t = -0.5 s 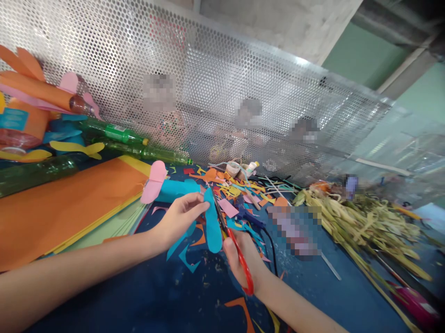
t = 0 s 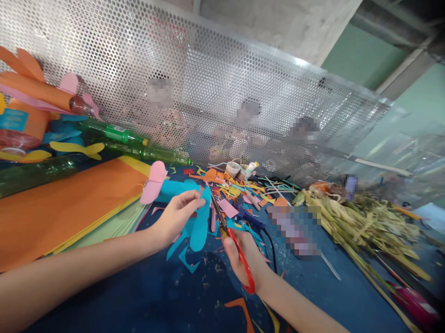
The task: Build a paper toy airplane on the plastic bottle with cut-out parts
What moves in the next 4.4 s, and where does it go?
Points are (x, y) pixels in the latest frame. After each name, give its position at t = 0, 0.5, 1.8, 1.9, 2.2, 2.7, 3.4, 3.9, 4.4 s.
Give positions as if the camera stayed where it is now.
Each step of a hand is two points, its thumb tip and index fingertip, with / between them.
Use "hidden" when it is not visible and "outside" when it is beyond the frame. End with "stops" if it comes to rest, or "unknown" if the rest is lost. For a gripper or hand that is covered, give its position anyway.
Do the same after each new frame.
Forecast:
blue paper propeller cut-out: (202, 219) (192, 212) (209, 211) (210, 213) (211, 211) (201, 210) (216, 236) (231, 245) (234, 235)
red and yellow handled scissors: (228, 233) (233, 228) (229, 218) (229, 218) (229, 220) (231, 217) (227, 233) stops
left hand: (208, 200)/(200, 207) (203, 194)/(199, 199) (209, 204)/(203, 202) (210, 205)/(204, 204) (209, 205)/(204, 204) (199, 208)/(197, 209) (211, 229)/(211, 231) (206, 220)/(206, 207) (191, 224)/(199, 217)
right hand: (221, 235)/(232, 251) (223, 229)/(236, 245) (231, 222)/(233, 216) (231, 222)/(234, 218) (229, 221)/(236, 221) (231, 219)/(234, 217) (222, 230)/(213, 221) (227, 248)/(225, 252) (232, 236)/(230, 239)

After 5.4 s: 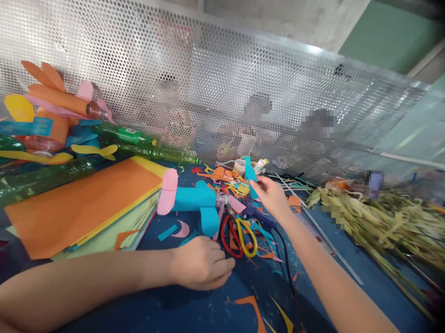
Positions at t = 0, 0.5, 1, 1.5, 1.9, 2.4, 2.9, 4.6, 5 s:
blue paper propeller cut-out: (251, 178) (224, 203) (217, 221) (226, 229) (223, 257) (221, 273) stops
dark blue hot glue gun: (259, 216) (259, 216) (259, 216) (259, 216) (259, 216) (259, 216) (254, 211) (250, 255) (251, 255)
left hand: (230, 273)/(236, 266) (230, 275)/(227, 269) (229, 277)/(227, 270) (209, 230)/(214, 217) (201, 235)/(217, 220) (204, 233)/(216, 221) (205, 238)/(216, 226) (216, 302)/(220, 292) (216, 301)/(222, 291)
right hand: (249, 184)/(246, 183) (223, 207)/(220, 206) (218, 222)/(214, 225) (224, 226)/(218, 226) (229, 253)/(217, 252) (230, 286)/(228, 285) (260, 220)/(255, 207) (253, 279)/(256, 285) (254, 279)/(254, 283)

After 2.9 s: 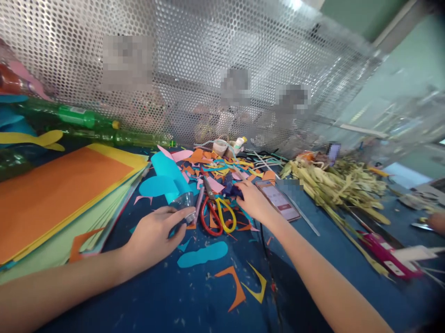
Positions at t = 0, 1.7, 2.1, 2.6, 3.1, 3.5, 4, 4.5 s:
dark blue hot glue gun: (232, 190) (223, 236) (225, 236) (224, 240) (227, 241) (224, 243) (238, 199) (233, 201)
left hand: (182, 223)/(194, 210) (194, 284)/(199, 273) (194, 283)/(201, 271) (194, 281)/(198, 272) (193, 279)/(196, 272) (194, 279)/(195, 271) (184, 236)/(188, 230) (180, 223)/(194, 199)
right hand: (239, 196)/(234, 185) (229, 255)/(233, 259) (230, 255)/(232, 257) (230, 258)/(233, 258) (231, 259)/(235, 259) (231, 261)/(234, 262) (237, 208)/(246, 224) (228, 210)/(233, 222)

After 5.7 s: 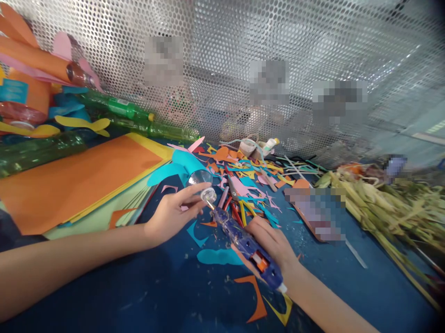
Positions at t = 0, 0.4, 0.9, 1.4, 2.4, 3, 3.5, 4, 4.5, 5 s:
blue paper propeller cut-out: (221, 257) (221, 257) (221, 257) (221, 257) (221, 257) (221, 257) (221, 257) (221, 257) (223, 256) (222, 248)
plastic bottle airplane with blue wings and pink tail: (189, 168) (190, 168) (189, 168) (189, 167) (189, 167) (190, 168) (192, 169) (191, 170) (193, 170) (202, 175)
dark blue hot glue gun: (248, 247) (249, 246) (254, 242) (249, 246) (253, 245) (273, 213) (264, 195) (262, 197) (266, 201) (266, 201)
left hand: (203, 204)/(209, 187) (204, 204)/(209, 187) (203, 202)/(208, 184) (202, 201)/(206, 181) (201, 202)/(206, 183) (202, 203)/(207, 184) (204, 204)/(209, 187) (204, 204)/(210, 188) (205, 205)/(211, 188) (209, 213)/(219, 198)
right hand: (244, 245)/(242, 241) (245, 244)/(243, 240) (249, 240)/(250, 243) (246, 245)/(245, 245) (249, 244)/(249, 243) (264, 217)/(271, 218) (269, 202)/(267, 195) (270, 206)/(263, 195) (233, 261)/(231, 255) (233, 246)/(226, 244)

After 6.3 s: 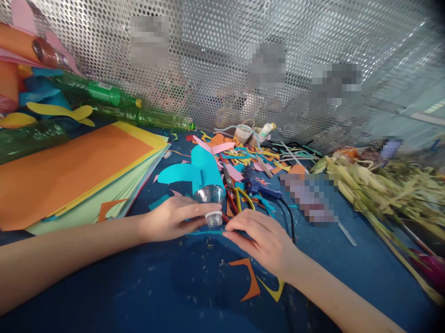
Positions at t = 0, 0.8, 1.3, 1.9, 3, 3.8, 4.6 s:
blue paper propeller cut-out: (213, 232) (213, 225) (212, 224) (214, 216) (205, 203) (214, 233) (201, 204)
plastic bottle airplane with blue wings and pink tail: (206, 172) (207, 172) (207, 172) (209, 170) (203, 163) (214, 167) (207, 161)
left hand: (205, 221)/(221, 209) (206, 223)/(221, 209) (206, 221)/(223, 208) (204, 215)/(220, 198) (195, 195)/(209, 184) (188, 292)/(228, 217) (177, 174)/(199, 192)
right hand: (228, 235)/(228, 233) (228, 226)/(230, 226) (221, 223)/(225, 220) (219, 224)/(223, 209) (226, 216)/(220, 208) (229, 216)/(221, 204) (243, 199)/(244, 195)

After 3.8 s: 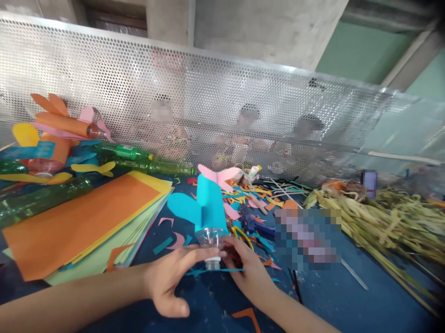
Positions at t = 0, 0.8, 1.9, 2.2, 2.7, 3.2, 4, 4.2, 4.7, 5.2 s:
blue paper propeller cut-out: (213, 270) (200, 242) (212, 271) (212, 268) (204, 260) (201, 259) (192, 221) (188, 224) (168, 202) (160, 195)
plastic bottle airplane with blue wings and pink tail: (210, 209) (205, 205) (215, 218) (211, 215) (233, 216) (237, 221) (237, 214) (234, 217) (207, 202) (192, 195)
left hand: (191, 328)/(221, 252) (182, 217)/(199, 232) (200, 261)/(215, 261) (203, 266)/(217, 261) (205, 252)/(208, 253) (202, 242)/(213, 241) (197, 212)/(193, 211) (195, 210)/(190, 207) (177, 193)/(172, 189) (170, 190)/(161, 181)
right hand: (227, 256)/(219, 243) (238, 237)/(238, 233) (220, 270)/(220, 265) (221, 267)/(220, 269) (256, 224)/(255, 234) (250, 220)/(245, 211) (249, 226)/(252, 216) (246, 229)/(246, 213) (246, 226)/(243, 217) (250, 222)/(250, 217)

